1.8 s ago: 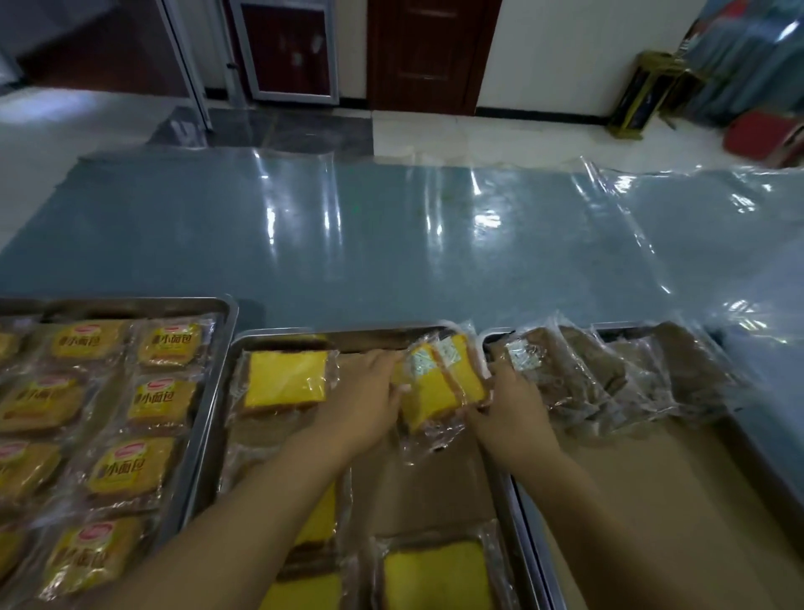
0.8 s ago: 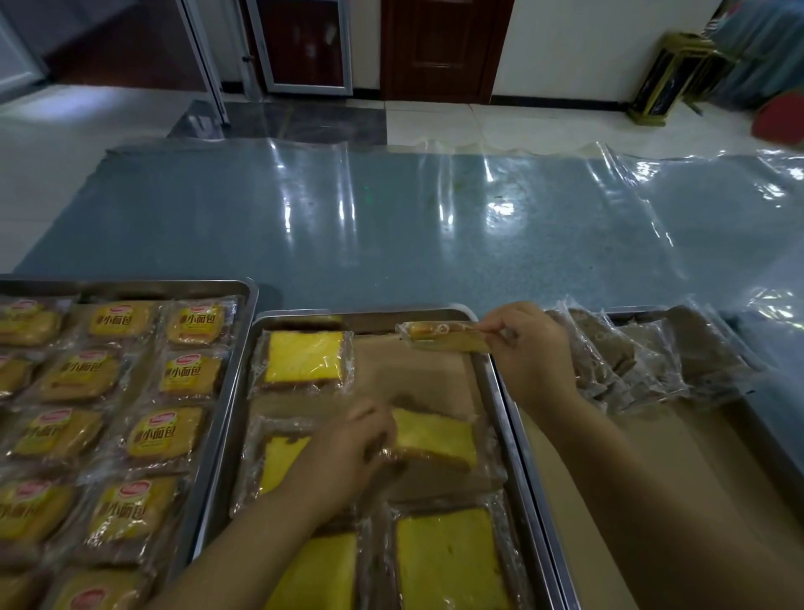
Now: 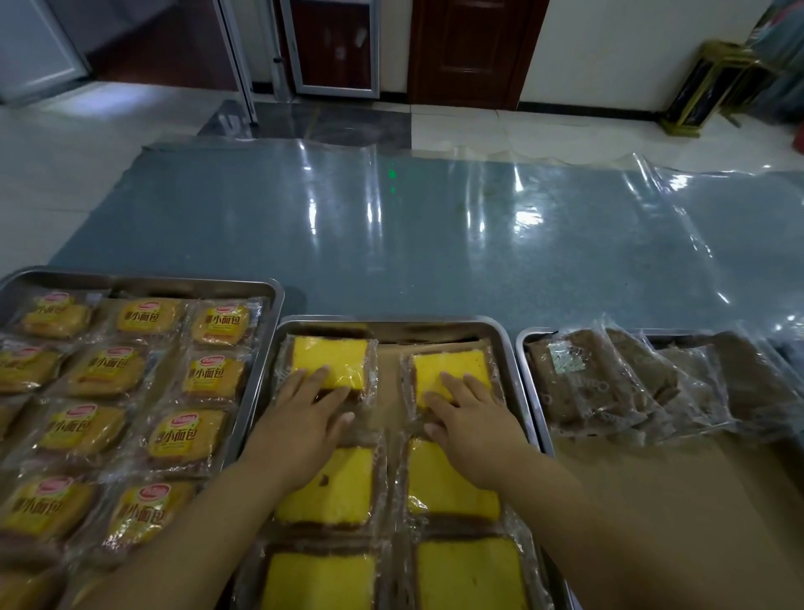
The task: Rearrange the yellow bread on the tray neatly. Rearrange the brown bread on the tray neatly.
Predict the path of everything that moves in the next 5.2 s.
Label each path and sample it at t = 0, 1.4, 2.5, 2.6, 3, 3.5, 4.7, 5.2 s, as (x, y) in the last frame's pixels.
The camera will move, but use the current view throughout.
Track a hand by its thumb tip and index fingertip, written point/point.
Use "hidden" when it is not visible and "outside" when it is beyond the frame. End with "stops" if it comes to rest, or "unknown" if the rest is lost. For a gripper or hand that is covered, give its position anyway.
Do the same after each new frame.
wrapped yellow bread slice: (450, 482) (451, 455) stops
wrapped brown bread slice: (575, 381) (575, 381) (575, 381) (575, 381) (575, 381) (575, 381) (563, 370) (627, 438)
wrapped brown bread slice: hidden hidden hidden hidden hidden hidden (576, 369) (643, 412)
left hand: (348, 408)/(346, 375) (340, 512)/(344, 469) outside outside outside outside (606, 431)/(591, 369) (649, 469)/(662, 426)
right hand: (426, 421)/(423, 390) (448, 484)/(442, 448) outside outside outside outside (644, 402)/(635, 397) (733, 431)/(741, 437)

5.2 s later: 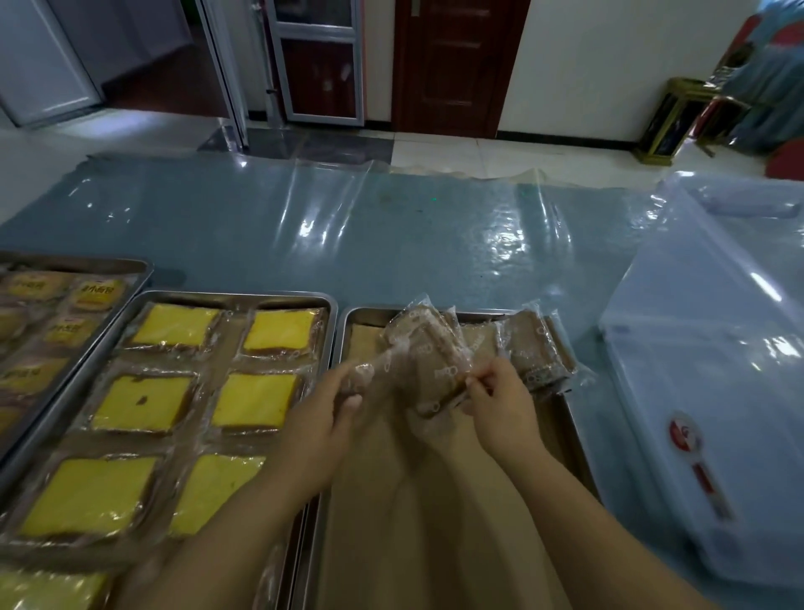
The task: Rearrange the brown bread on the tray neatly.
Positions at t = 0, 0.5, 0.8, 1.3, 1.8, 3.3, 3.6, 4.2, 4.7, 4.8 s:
wrapped brown bread slice: (373, 377) (403, 529) (414, 529) (407, 586) outside outside stops
wrapped brown bread slice: (433, 371) (512, 449) (520, 511) (529, 574) outside outside stops
wrapped brown bread slice: (412, 327) (412, 327) (412, 327) (412, 327) (412, 327) (401, 442) (387, 473) (387, 517) (386, 531) (386, 531)
wrapped brown bread slice: hidden (450, 356) (450, 356) (450, 356) (450, 356) (505, 423) (511, 479) (528, 527) (529, 535) (529, 535)
left hand: (360, 392)/(368, 356) (366, 503)/(360, 465) (411, 554)/(423, 500) outside/(418, 576) outside/(419, 592) (425, 481)/(417, 440) (415, 495)/(403, 468) (419, 562)/(418, 527) (428, 477)/(422, 457) (434, 442)/(426, 425)
right hand: (469, 377)/(465, 378) (590, 446)/(576, 449) (567, 505)/(566, 497) outside/(511, 565) outside/(518, 575) (558, 404)/(539, 402) (575, 499)/(562, 505) (536, 559)/(522, 529) (522, 441)/(520, 432) (515, 413)/(518, 409)

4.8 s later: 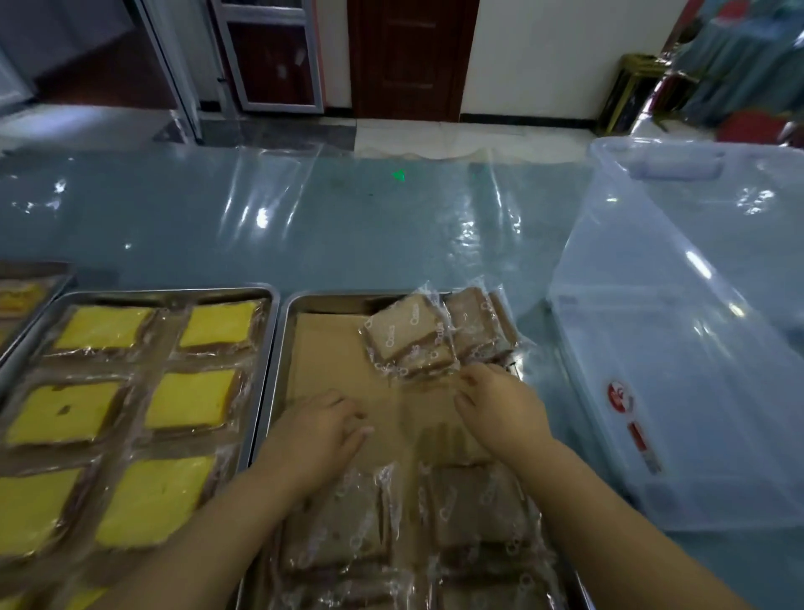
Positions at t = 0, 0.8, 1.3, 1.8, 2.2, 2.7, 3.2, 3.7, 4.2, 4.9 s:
wrapped brown bread slice: (402, 326) (388, 332) (353, 403) (333, 407) (338, 392) stops
wrapped brown bread slice: (422, 358) (416, 366) (419, 348) (365, 342) (334, 345) (336, 337) (336, 341) (336, 341) (337, 341) (338, 328)
wrapped brown bread slice: (472, 322) (472, 322) (472, 322) (472, 322) (472, 322) (461, 328) (445, 372) (447, 415) stops
wrapped brown bread slice: (504, 323) (504, 323) (504, 323) (504, 323) (504, 323) (494, 319) (471, 382) (444, 339) (437, 355) (437, 323)
left hand: (374, 423)/(369, 407) (382, 363)/(361, 329) (328, 409)/(350, 356) (342, 396)/(355, 355) (356, 392)/(353, 350) (380, 369)/(380, 338) (423, 389)/(432, 343) (425, 409)/(420, 391) (356, 375)/(355, 352) (362, 371)/(361, 346)
right hand: (456, 388)/(460, 383) (440, 359)/(448, 357) (460, 350)/(455, 342) (409, 319)/(400, 298) (392, 341)/(387, 321) (474, 341)/(503, 317) (469, 379)/(461, 344) (482, 344)/(460, 342) (426, 384)/(419, 360) (419, 364)/(419, 336)

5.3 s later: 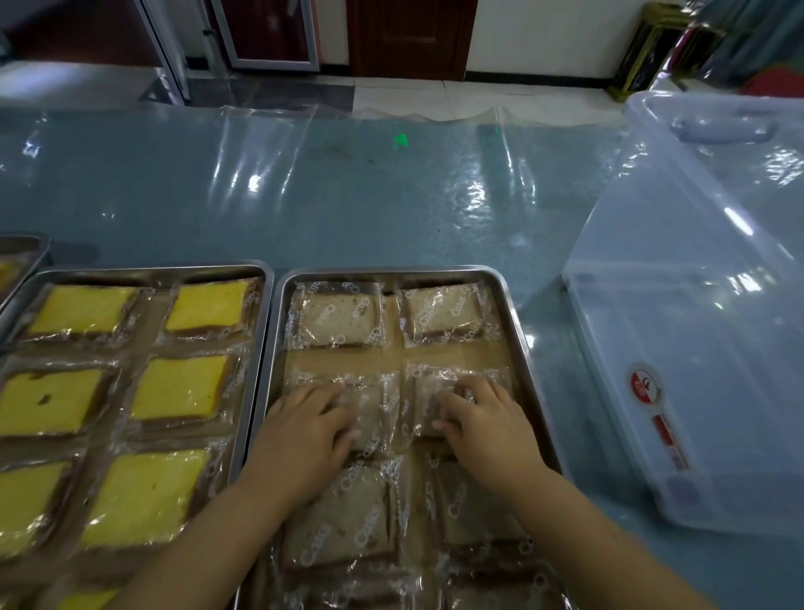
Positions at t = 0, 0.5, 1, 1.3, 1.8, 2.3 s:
left hand: (359, 427)/(361, 403) (363, 384)/(355, 354) (367, 355)/(362, 322) (367, 401)/(363, 365) (363, 434)/(360, 397) (361, 533)/(361, 488)
right hand: (434, 417)/(433, 393) (444, 371)/(444, 335) (420, 348)/(429, 314) (453, 379)/(453, 344) (457, 429)/(450, 399) (482, 529)/(470, 495)

